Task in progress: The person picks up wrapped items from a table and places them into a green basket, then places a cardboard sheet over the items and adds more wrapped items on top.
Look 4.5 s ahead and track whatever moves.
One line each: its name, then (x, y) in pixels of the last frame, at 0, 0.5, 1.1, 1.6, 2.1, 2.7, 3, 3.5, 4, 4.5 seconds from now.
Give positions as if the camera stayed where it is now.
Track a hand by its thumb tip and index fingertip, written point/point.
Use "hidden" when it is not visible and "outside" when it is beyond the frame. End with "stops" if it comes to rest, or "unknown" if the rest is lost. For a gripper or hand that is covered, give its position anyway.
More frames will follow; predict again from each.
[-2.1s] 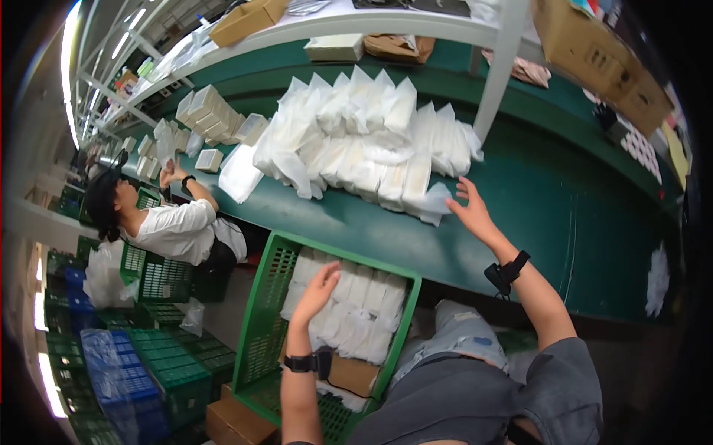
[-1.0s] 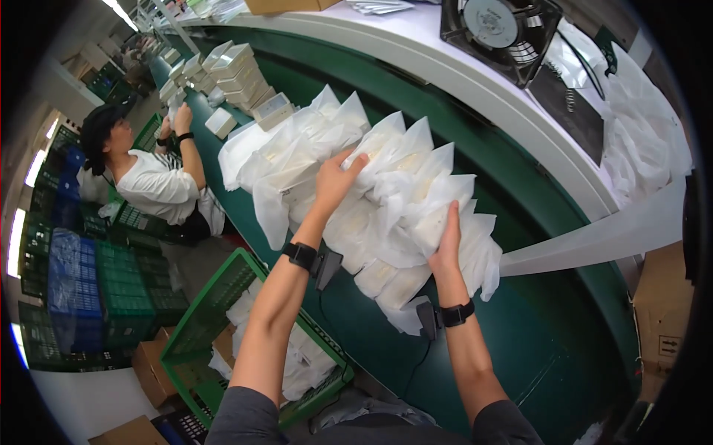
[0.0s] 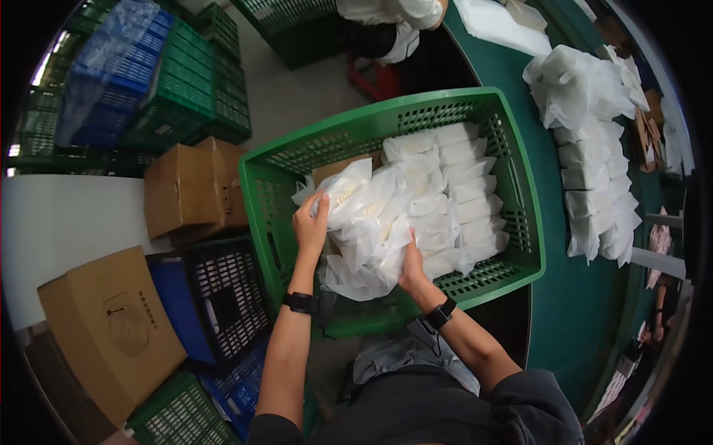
bundle of white wrapped items: (362, 228) (371, 246) (376, 253) (370, 262) (384, 263) stops
small bundle of white wrapped items: (566, 83) (566, 83) (566, 83) (566, 83) (566, 83) (565, 80) (573, 100) (373, 188) (360, 209) (371, 198)
left hand: (322, 195)/(320, 192) (349, 207)/(354, 211) (381, 222)/(375, 198) (381, 229)/(374, 201) (418, 225)/(412, 197) (553, 47)/(534, 34) (570, 90)/(560, 71) (347, 166)/(345, 156) (351, 178)/(353, 179) (342, 169)/(333, 166)
right hand: (408, 230)/(391, 231) (394, 270)/(394, 275) (463, 274)/(459, 267) (442, 285)/(442, 272) (605, 152)/(625, 119) (585, 88)/(562, 93) (585, 96)/(567, 95) (385, 183)/(372, 182) (357, 227)/(357, 224) (543, 250)/(545, 233)

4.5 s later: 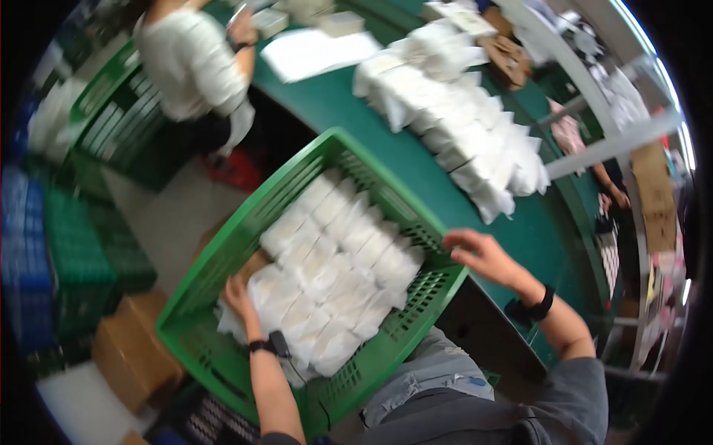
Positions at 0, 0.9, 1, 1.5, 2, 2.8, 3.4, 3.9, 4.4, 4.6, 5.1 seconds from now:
white wrapped item: (451, 60) (443, 71) (449, 76) (242, 277) (244, 283) (249, 268) stops
row of white wrapped items: (462, 161) (462, 161) (462, 161) (462, 161) (462, 161) (462, 161) (454, 149) (461, 169) (471, 180) (486, 179) (362, 240)
left hand: (238, 279)/(229, 278) (237, 299)/(234, 302) (244, 293)/(241, 297) (253, 291)/(249, 294) (254, 291)/(235, 290) (328, 316)/(320, 307) (414, 114)/(401, 107) (403, 133)/(395, 146) (435, 143)/(425, 149) (462, 142)/(454, 144) (299, 202)/(281, 211)
right hand: (455, 254)/(448, 236) (462, 71)/(449, 52) (469, 78)/(458, 59) (280, 261)/(237, 244) (267, 280)/(243, 272) (523, 216)/(528, 207) (477, 174)/(472, 174) (498, 192)/(486, 194) (500, 200)/(492, 202) (513, 205)/(504, 209) (414, 242)/(387, 245)

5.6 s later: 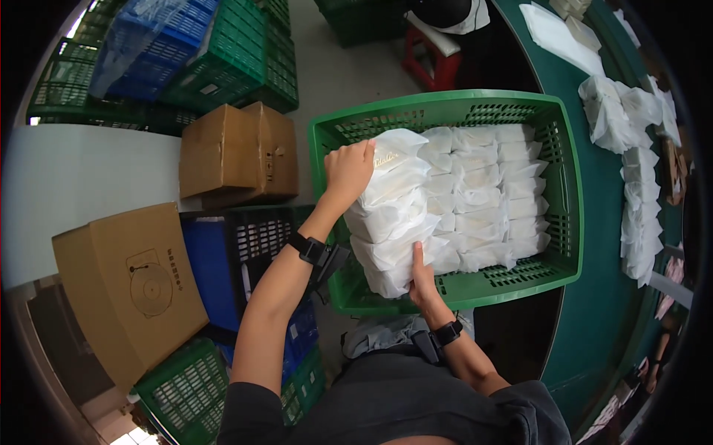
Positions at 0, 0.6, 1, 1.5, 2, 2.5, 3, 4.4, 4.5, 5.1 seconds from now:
row of white wrapped items: (390, 211) (388, 225) (383, 225) (373, 223) (362, 228) (379, 231) stops
white wrapped item: (639, 106) (639, 106) (639, 106) (639, 106) (639, 106) (639, 106) (642, 110) (514, 184) (435, 174) (380, 167)
white wrapped item: (612, 131) (612, 131) (612, 131) (612, 131) (612, 131) (612, 131) (612, 131) (610, 143) (609, 143) (622, 162)
left hand: (374, 141)/(367, 152) (377, 161)/(372, 172) (395, 179)/(390, 166) (397, 172)/(386, 168) (379, 179)/(365, 161) (381, 228)/(358, 215) (451, 253)/(436, 243) (502, 219)/(492, 180) (428, 203)/(416, 173) (369, 163)/(375, 146)
right hand: (419, 244)/(408, 250) (400, 252)/(393, 260) (390, 253)/(394, 257) (446, 268)/(437, 259) (572, 279)/(578, 263) (624, 153)/(633, 123) (646, 115)/(644, 96) (619, 143)/(616, 123) (620, 144)/(617, 124) (639, 182)/(642, 155)

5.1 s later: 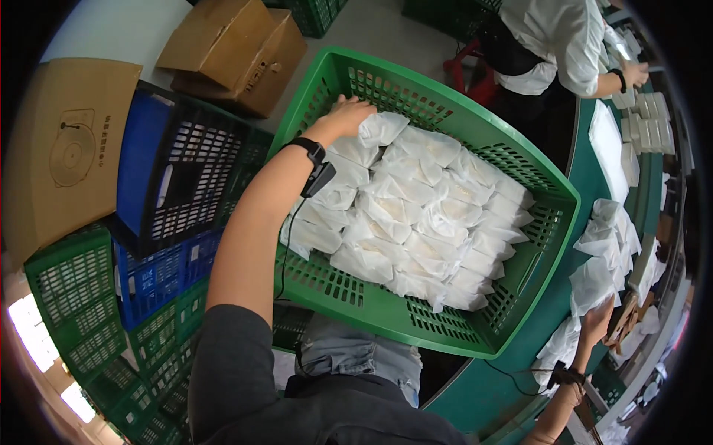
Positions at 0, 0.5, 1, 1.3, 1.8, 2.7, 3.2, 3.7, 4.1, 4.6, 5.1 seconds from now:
white wrapped item: (365, 136) (352, 149) (353, 146) (354, 144) stops
white wrapped item: (593, 285) (514, 242) (347, 120) (357, 116) (373, 116) stops
left hand: (356, 125)/(374, 113) (346, 143)/(365, 129) (362, 145)/(363, 129) (362, 149)/(366, 131) (368, 146)/(361, 120) (315, 283)/(308, 267) (256, 260)/(262, 255) (259, 197)/(247, 193) (264, 197)/(253, 203) (275, 154)/(270, 165) (347, 65)/(349, 69)
right hand: (596, 311)/(613, 293) (525, 267)/(552, 235) (370, 126)/(363, 99) (375, 129)/(372, 109) (457, 233)/(460, 208) (441, 311)/(442, 306) (438, 302)/(441, 298) (441, 302)/(443, 300) (444, 305)/(446, 303) (407, 312)/(409, 309) (393, 313)/(390, 315)

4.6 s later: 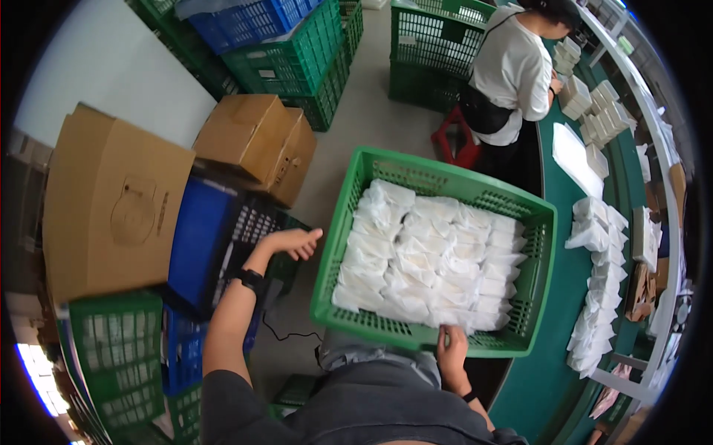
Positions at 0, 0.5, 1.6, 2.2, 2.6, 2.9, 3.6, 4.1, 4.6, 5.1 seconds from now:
flat cardboard sheet: hidden (395, 185) (397, 98) (443, 286) (435, 327) (450, 276) (478, 264) stops
row of white wrapped items: (596, 328) (596, 328) (596, 328) (596, 328) (596, 328) (596, 328) (596, 328) (590, 327) (592, 329) (570, 332)
left hand: (323, 234)/(316, 244) (352, 158)/(355, 161) (327, 132)/(337, 130) (328, 332)/(355, 327) (323, 318)/(334, 310) (348, 293)/(356, 284) (427, 268)/(433, 265) (593, 281)/(590, 275) (589, 289)/(585, 281) (569, 289)/(559, 287)
right hand: (444, 334)/(445, 331) (433, 340)/(431, 343) (426, 323)/(430, 322) (431, 369)/(430, 353) (481, 389)/(478, 374) (516, 322)/(515, 312) (567, 365)/(575, 360) (581, 356)/(569, 354) (583, 353)/(573, 351) (559, 365)/(549, 360)

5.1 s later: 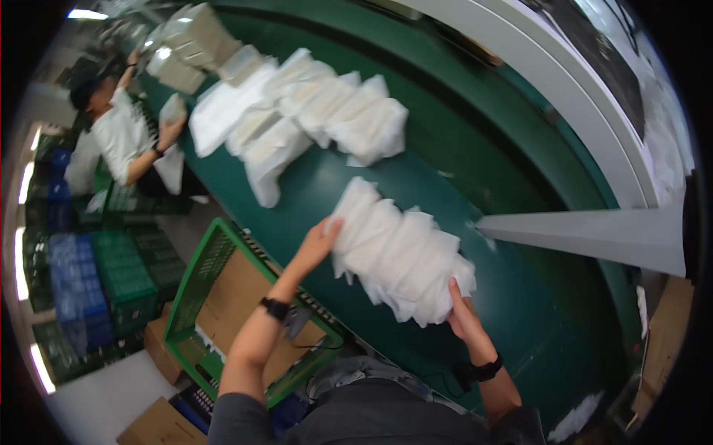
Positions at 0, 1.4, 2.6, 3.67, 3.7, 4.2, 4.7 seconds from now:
row of white wrapped items: (399, 256) (257, 327) (274, 316) stops
white wrapped item: (377, 131) (377, 131) (378, 146) (375, 185) (375, 188) (308, 307) (241, 255)
white wrapped item: (356, 111) (356, 111) (375, 119) (368, 147) (370, 149) (357, 161) (357, 161)
left hand: (342, 220)/(343, 222) (224, 287)/(240, 282) (254, 273)/(253, 269) (251, 283)/(239, 273) (253, 281)/(239, 270) (302, 317)/(275, 271) (238, 278)/(220, 261)
right hand: (452, 281)/(448, 272) (295, 352)/(304, 345) (402, 157)/(365, 116) (373, 190)/(359, 138) (372, 195)/(356, 147) (312, 310)/(280, 281) (370, 193)/(369, 162)

